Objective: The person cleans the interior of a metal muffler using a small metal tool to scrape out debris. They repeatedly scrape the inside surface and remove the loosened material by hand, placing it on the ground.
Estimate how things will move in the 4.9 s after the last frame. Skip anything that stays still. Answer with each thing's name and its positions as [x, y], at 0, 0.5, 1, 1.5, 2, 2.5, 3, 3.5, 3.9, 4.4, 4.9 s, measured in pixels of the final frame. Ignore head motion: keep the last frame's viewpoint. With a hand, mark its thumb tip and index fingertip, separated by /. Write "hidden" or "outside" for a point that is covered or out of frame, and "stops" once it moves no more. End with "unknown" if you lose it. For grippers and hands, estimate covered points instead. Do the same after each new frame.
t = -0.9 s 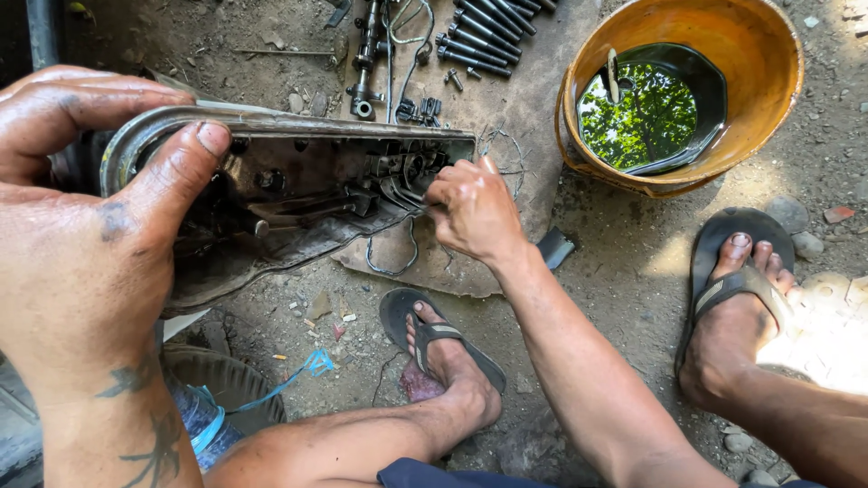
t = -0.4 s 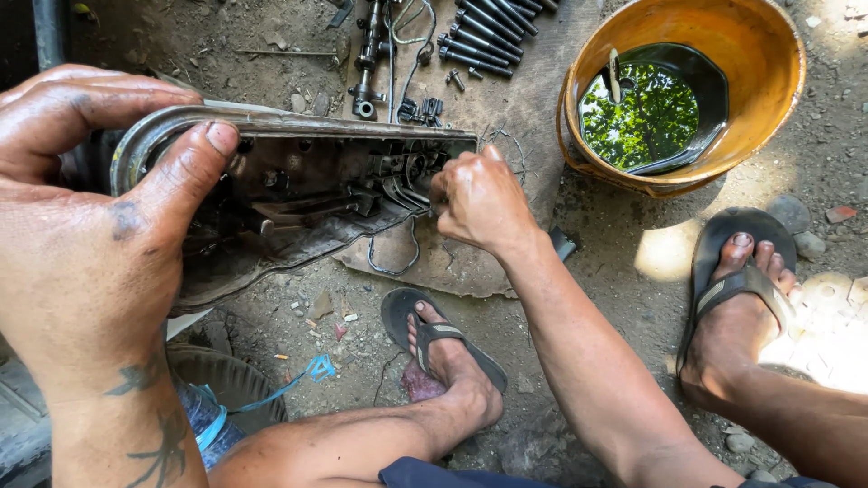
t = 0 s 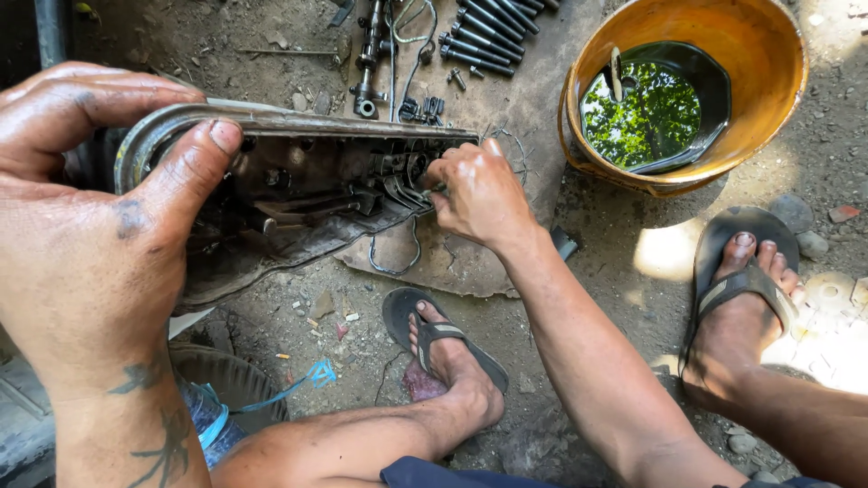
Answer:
long metal muffler housing: [298, 183] [301, 177] [299, 176] [306, 177] [313, 169] [306, 176] [303, 174] stops
small metal scraper: hidden hidden [377, 231] [374, 231] [369, 235] [379, 233] [360, 238] [384, 209] [366, 236] [361, 239] [437, 209]
left hand: [229, 110]/[189, 110] [225, 104]/[189, 108] [220, 107]/[195, 102] [240, 115]/[208, 112] [256, 115]/[227, 110] [246, 111]/[212, 112] [240, 102]/[209, 101] [232, 107]/[205, 108] [237, 104]/[202, 102] stops
right hand: [433, 200]/[432, 185] [408, 208]/[410, 204] [380, 234]/[385, 234] [389, 232]/[396, 239] [384, 238]/[394, 241] [394, 235]/[401, 241] [368, 244]/[372, 245] [391, 206]/[396, 209] [381, 238]/[378, 231] [372, 244]/[375, 246] [409, 231]/[439, 221]

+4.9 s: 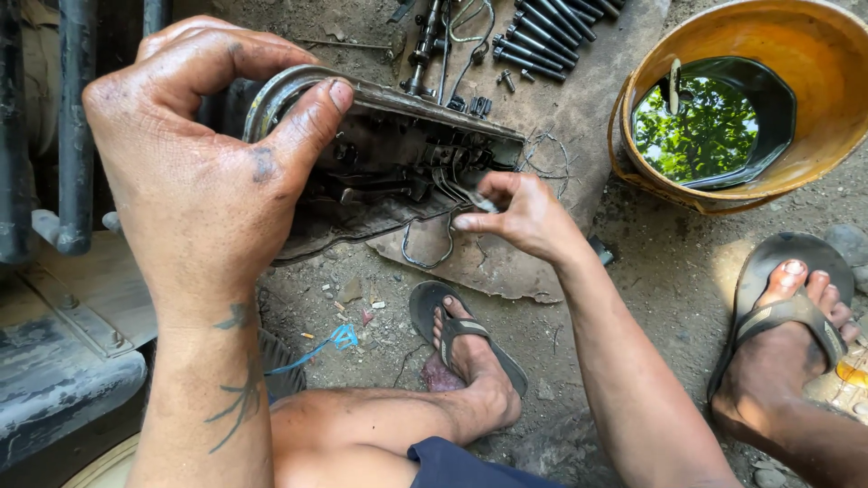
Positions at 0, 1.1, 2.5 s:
long metal muffler housing: [384, 153] [387, 147] [356, 154]
left hand: [339, 84]/[312, 77] [327, 76]/[333, 103] [295, 51]/[295, 93]
right hand: [455, 224]/[485, 217] [398, 238]/[398, 236] [425, 219]/[421, 237]

